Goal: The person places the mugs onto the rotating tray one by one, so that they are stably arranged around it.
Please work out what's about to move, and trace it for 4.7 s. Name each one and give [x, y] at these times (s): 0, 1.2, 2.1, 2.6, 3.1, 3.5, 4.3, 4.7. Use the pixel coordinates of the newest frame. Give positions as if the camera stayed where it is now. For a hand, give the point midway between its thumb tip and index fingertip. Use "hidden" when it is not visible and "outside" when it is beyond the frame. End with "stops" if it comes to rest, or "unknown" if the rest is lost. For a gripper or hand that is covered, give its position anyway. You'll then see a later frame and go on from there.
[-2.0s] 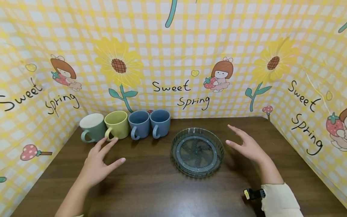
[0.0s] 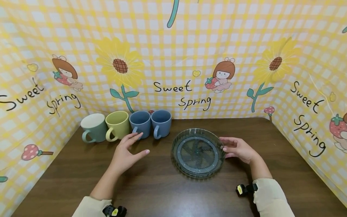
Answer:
blue mug: [162, 124] [162, 124] [162, 124] [161, 123] [161, 124] [162, 123] [167, 123] [169, 123]
left hand: [141, 141] [149, 135] [153, 132] [151, 132] [147, 131] [148, 131] [150, 129] [152, 128]

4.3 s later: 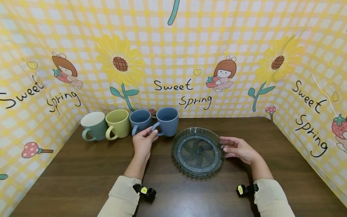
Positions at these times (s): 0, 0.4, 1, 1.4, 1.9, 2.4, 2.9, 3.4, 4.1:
blue mug: [167, 122] [169, 122] [174, 120] [179, 122] [185, 125] [190, 126] [192, 129] stops
left hand: [151, 128] [152, 127] [155, 126] [159, 126] [164, 127] [167, 127] [170, 129] stops

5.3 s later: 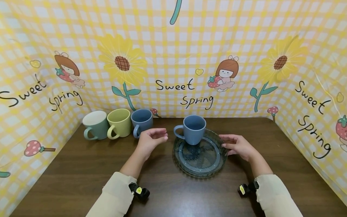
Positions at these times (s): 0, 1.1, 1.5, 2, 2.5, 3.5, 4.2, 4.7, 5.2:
left hand: [161, 133] [143, 134] [135, 133] [130, 132] [127, 133] [132, 134] [134, 134] [131, 134] [129, 133]

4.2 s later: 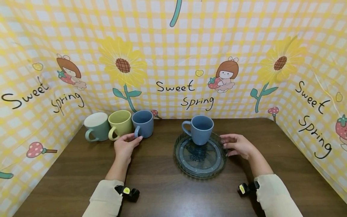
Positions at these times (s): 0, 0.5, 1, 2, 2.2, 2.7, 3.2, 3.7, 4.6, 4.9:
blue mug: [143, 124] [143, 124] [146, 125] [149, 126] [149, 126] [151, 125] [153, 126] [155, 126] [160, 125] [161, 125]
left hand: [135, 135] [132, 135] [130, 134] [132, 133] [132, 133] [133, 133] [134, 132] [136, 132] [141, 131] [142, 131]

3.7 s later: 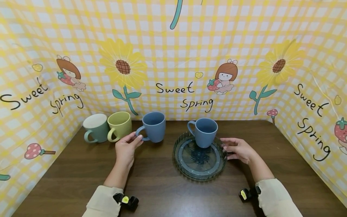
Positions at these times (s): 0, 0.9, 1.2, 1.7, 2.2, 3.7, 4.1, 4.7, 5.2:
blue mug: [154, 127] [160, 126] [161, 127] [163, 127] [166, 127] [177, 129] [180, 130] [186, 133] [188, 135]
left hand: [135, 133] [140, 132] [141, 132] [144, 132] [146, 133] [157, 135] [160, 135] [166, 138] [169, 139]

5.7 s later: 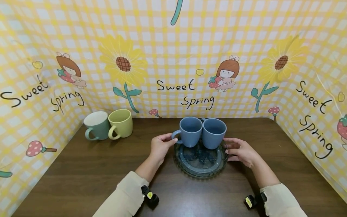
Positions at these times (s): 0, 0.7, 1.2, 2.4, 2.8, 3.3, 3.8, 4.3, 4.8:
left hand: [170, 136] [169, 137] [162, 141] [142, 137] [135, 135] [126, 133] [116, 131] [112, 130] [108, 128]

